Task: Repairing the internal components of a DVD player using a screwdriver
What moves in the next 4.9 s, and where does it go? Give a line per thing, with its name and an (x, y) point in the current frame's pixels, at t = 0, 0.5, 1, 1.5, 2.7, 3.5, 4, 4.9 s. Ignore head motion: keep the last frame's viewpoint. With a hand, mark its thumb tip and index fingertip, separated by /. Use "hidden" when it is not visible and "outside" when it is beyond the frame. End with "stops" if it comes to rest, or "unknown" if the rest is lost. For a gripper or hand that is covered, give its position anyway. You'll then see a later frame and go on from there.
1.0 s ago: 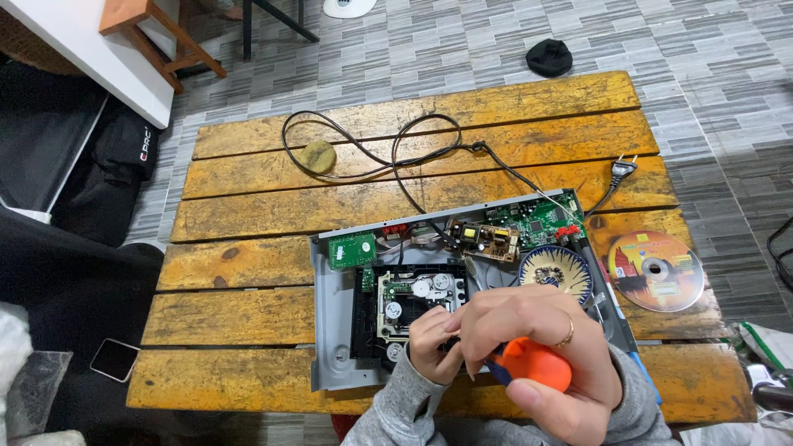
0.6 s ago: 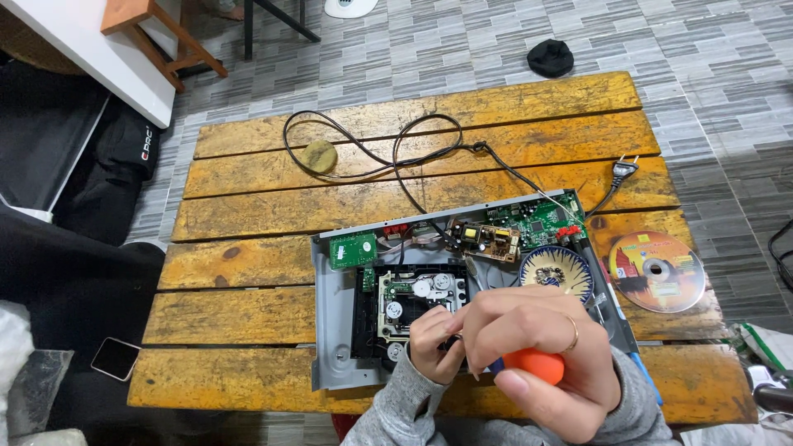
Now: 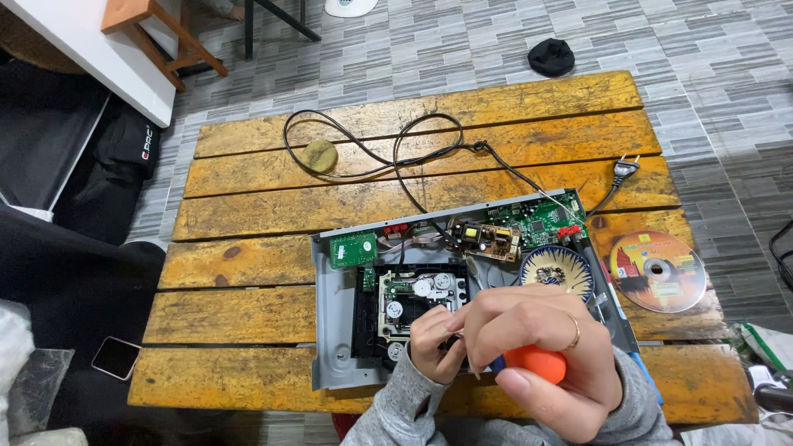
orange and blue screwdriver: (520, 362) (521, 361) (520, 360) (520, 360) (519, 360) (519, 360) (519, 359) (492, 341)
left hand: (466, 337)/(471, 332) (466, 338)/(470, 334) (466, 338)/(468, 334) (466, 337)/(470, 333) (465, 339)/(469, 335) (467, 338)/(473, 331) (466, 338)/(471, 333) (459, 333)/(455, 343)
right hand: (504, 378)/(478, 367) (504, 376)/(479, 366) (505, 376)/(479, 366) (505, 376)/(479, 366) (505, 376)/(479, 366) (504, 376)/(479, 366) (504, 376)/(479, 366) (496, 359)/(468, 313)

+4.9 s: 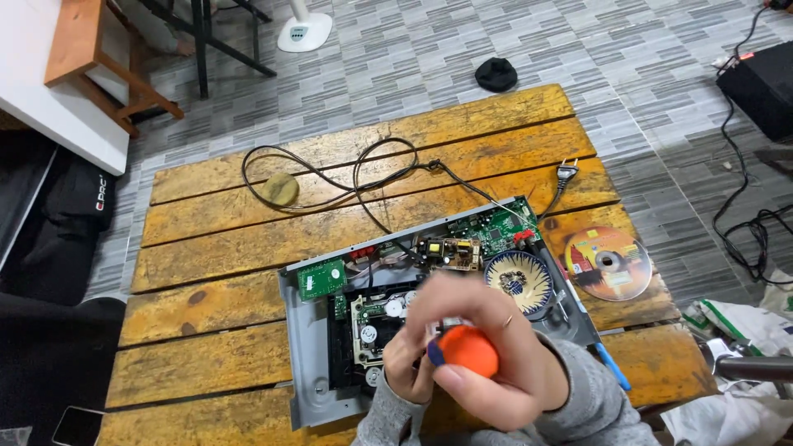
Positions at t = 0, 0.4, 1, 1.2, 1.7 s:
orange and blue screwdriver: (458, 352) (424, 312) (411, 306) (422, 313) (399, 303)
left hand: (433, 348)/(431, 359) (426, 338)/(425, 342) (418, 340)/(413, 342) (423, 337)/(418, 345) (415, 343)/(416, 334)
right hand: (446, 370)/(418, 328) (394, 334)/(399, 287) (418, 329)/(403, 259) (452, 324)/(400, 274) (426, 325)/(398, 260)

